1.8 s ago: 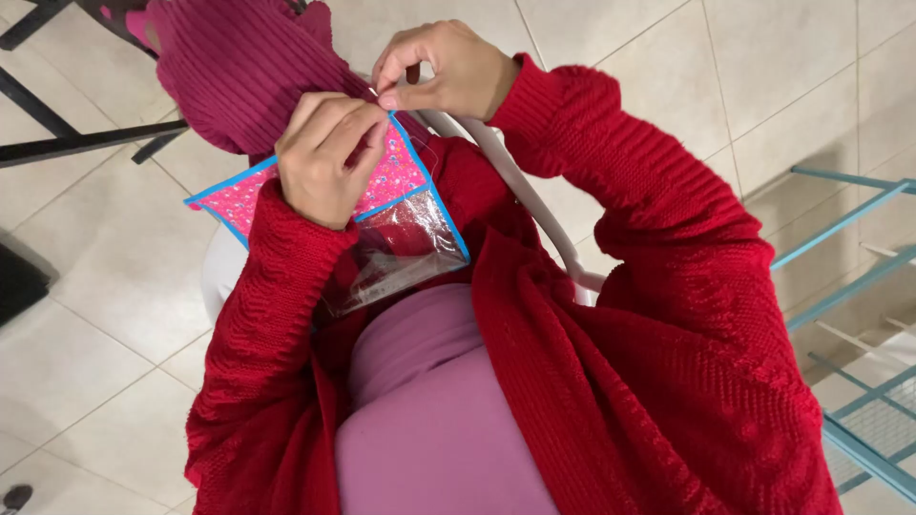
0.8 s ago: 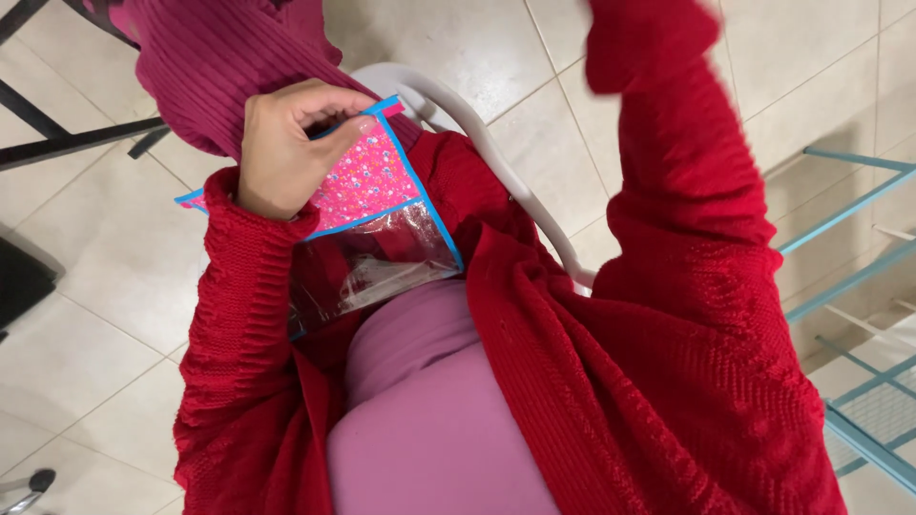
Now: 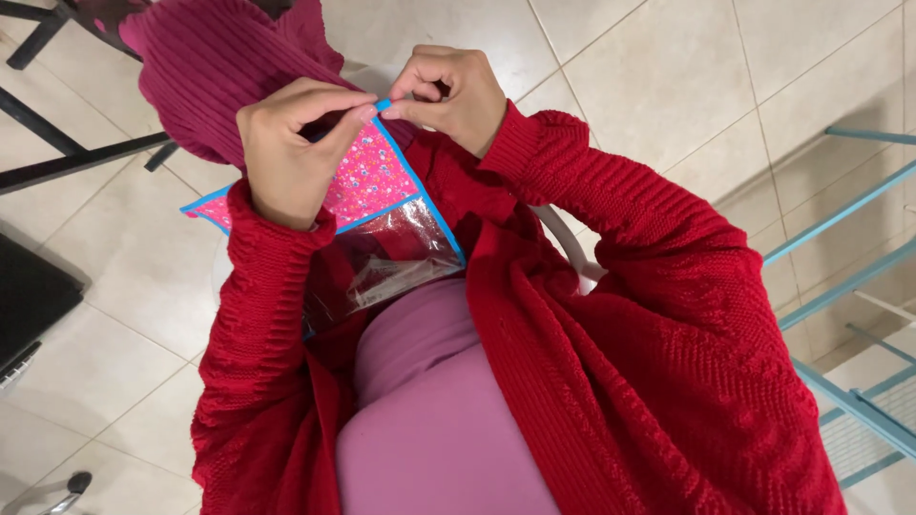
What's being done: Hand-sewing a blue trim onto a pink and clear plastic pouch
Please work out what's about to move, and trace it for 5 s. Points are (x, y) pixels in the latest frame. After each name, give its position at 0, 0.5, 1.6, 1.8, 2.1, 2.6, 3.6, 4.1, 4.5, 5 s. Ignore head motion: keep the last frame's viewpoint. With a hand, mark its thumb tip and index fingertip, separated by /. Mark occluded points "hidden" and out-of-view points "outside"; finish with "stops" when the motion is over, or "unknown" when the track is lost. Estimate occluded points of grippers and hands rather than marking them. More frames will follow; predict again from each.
needle with white thread: hidden hidden hidden hidden hidden hidden hidden (363, 332) (365, 115) (368, 107)
left hand: (376, 105)/(374, 97) (375, 101)/(374, 106) (371, 102)/(374, 109) (371, 104)/(372, 110) (372, 105)/(371, 112) (373, 107)/(374, 111) (353, 98)/(353, 102) (350, 93)/(349, 96) stops
right hand: (379, 113)/(393, 105) (379, 114)/(394, 106) (393, 65)/(395, 71) (383, 76)/(378, 85) (384, 72)/(380, 84) (378, 76)/(379, 92) (369, 243)/(359, 229) (375, 356)/(357, 359) (371, 137)/(374, 140) (372, 126)/(374, 128)

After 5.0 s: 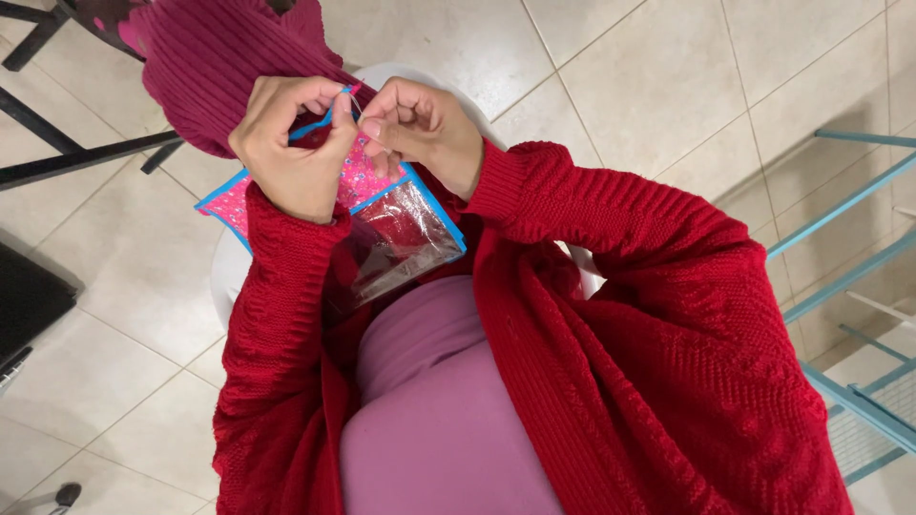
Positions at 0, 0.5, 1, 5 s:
pink and clear plastic pouch: (358, 207) (358, 206) (360, 205) (340, 199)
left hand: (336, 94)/(343, 99) (339, 94)/(345, 99) (338, 94)/(345, 99) (456, 114)/(443, 140)
right hand: (362, 128)/(364, 130) (362, 127)/(365, 128) (363, 128)/(367, 131) (222, 49)/(222, 45)

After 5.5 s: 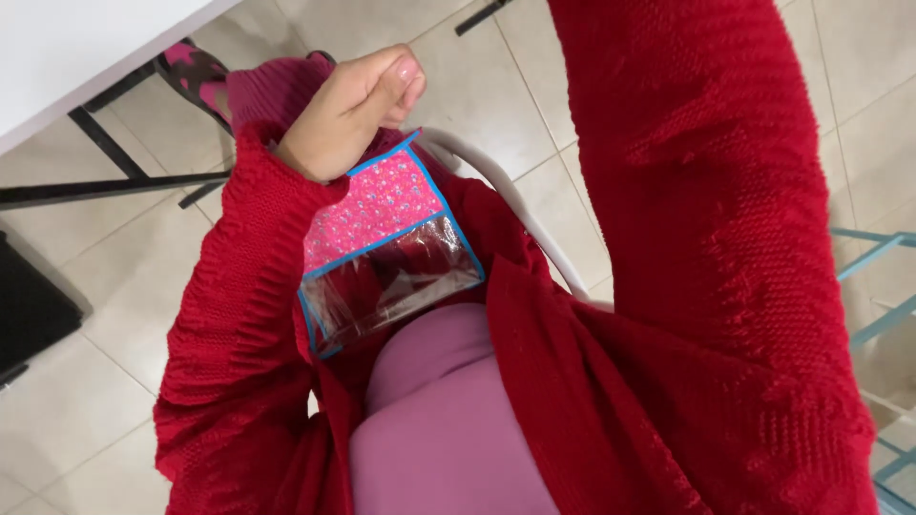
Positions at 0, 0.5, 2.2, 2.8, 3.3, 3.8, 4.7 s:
pink and clear plastic pouch: (376, 245) (376, 245) (376, 245) (376, 245) (346, 263) (315, 241) (348, 257)
left hand: (409, 70)/(406, 112) (439, 73)/(430, 111) unknown

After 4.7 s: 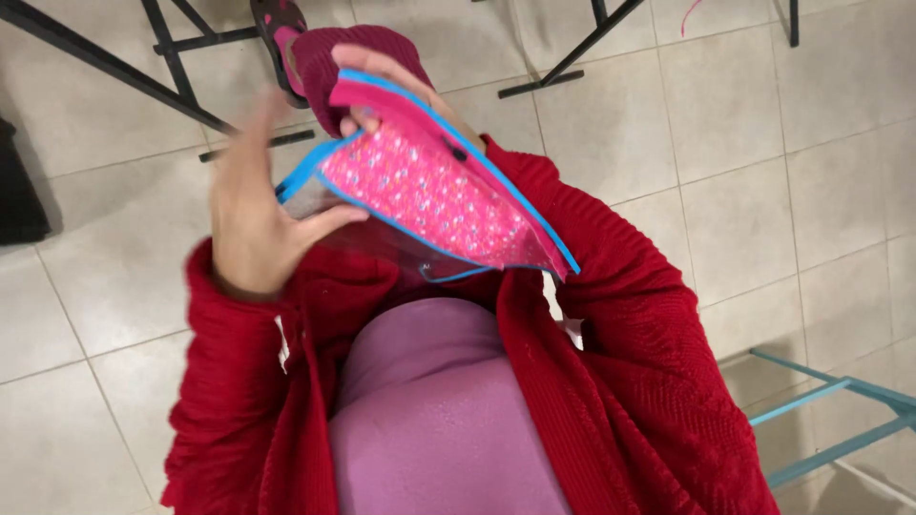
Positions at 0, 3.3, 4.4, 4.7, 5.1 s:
pink and clear plastic pouch: (429, 215) (429, 294) (424, 234) stops
long blue trim strip: hidden outside (435, 200) (423, 190) (429, 183)
left hand: (371, 218)/(273, 103) (276, 286)/(188, 222) (342, 220)/(350, 208) (318, 209)/(322, 203) (330, 207)/(320, 201)
right hand: (394, 110)/(339, 56) outside (398, 216)/(391, 196) (337, 202)/(333, 192) (335, 209)/(333, 204)

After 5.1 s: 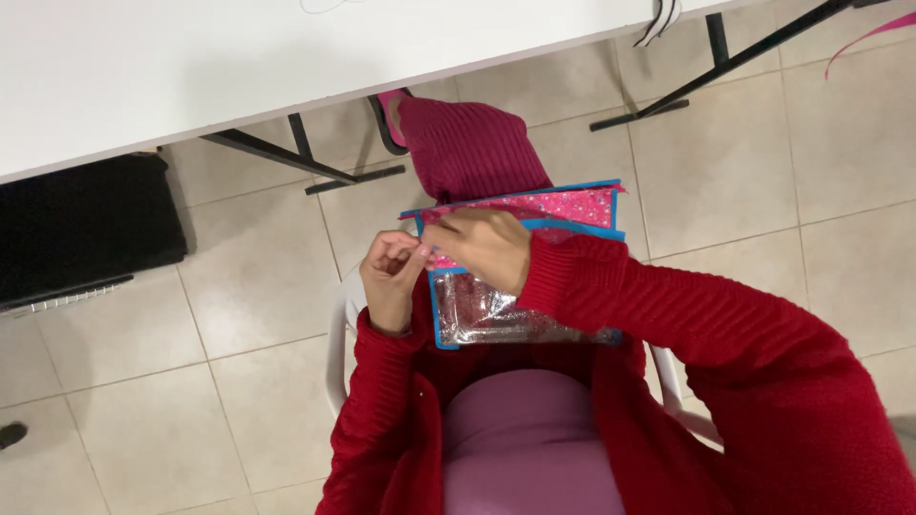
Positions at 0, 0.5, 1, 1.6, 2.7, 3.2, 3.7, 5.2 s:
pink and clear plastic pouch: (515, 269) (518, 266) (516, 267) (534, 263) (538, 265) (538, 265) (539, 266) (552, 275)
long blue trim strip: (530, 223) (532, 214) (568, 226) (549, 180) (550, 181) (549, 183) (548, 183) (585, 198)
left hand: (429, 244)/(419, 239) (425, 258)/(419, 249) (443, 217)/(423, 191) (441, 215)/(436, 209) (439, 216)/(437, 212) (439, 218)/(435, 210) (441, 209)/(436, 207) (297, 30)/outside
right hand: (435, 250)/(433, 245) (433, 256)/(435, 250) (480, 241)/(481, 238) (454, 207)/(454, 200) (450, 210)/(453, 204) (449, 210)/(453, 205) (450, 209)/(453, 205) (461, 211)/(458, 180)

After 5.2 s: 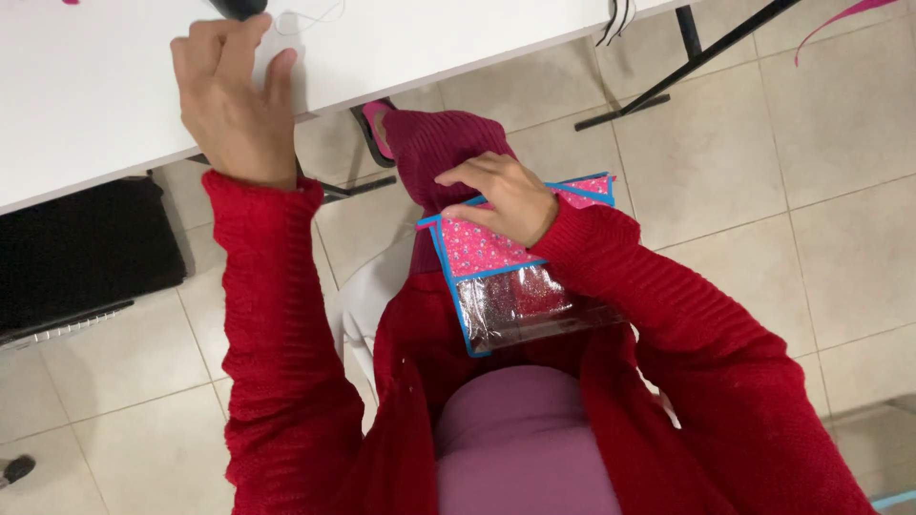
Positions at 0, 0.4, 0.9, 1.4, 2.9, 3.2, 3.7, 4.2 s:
pink and clear plastic pouch: (527, 265) (566, 293) stops
needle with white thread: (303, 19) (298, 26) (320, 39) (370, 78) (391, 100) (395, 123) (430, 125) (434, 163)
long blue trim strip: (550, 187) (509, 228) stops
left hand: (280, 52)/(263, 23) (268, 24)/(284, 40) (305, 71)/(317, 81) (284, 103)/(282, 96) (373, 112)/(377, 115) (382, 129)/(391, 128) (332, 175)/(339, 179) (382, 201)/(390, 198)
right hand: (445, 213)/(440, 184) (405, 105)/(387, 83) (330, 100)/(324, 67) (377, 73)/(378, 81) (395, 122)/(404, 143) (412, 123)/(415, 139) (527, 67)/(529, 84) (458, 131)/(470, 131)

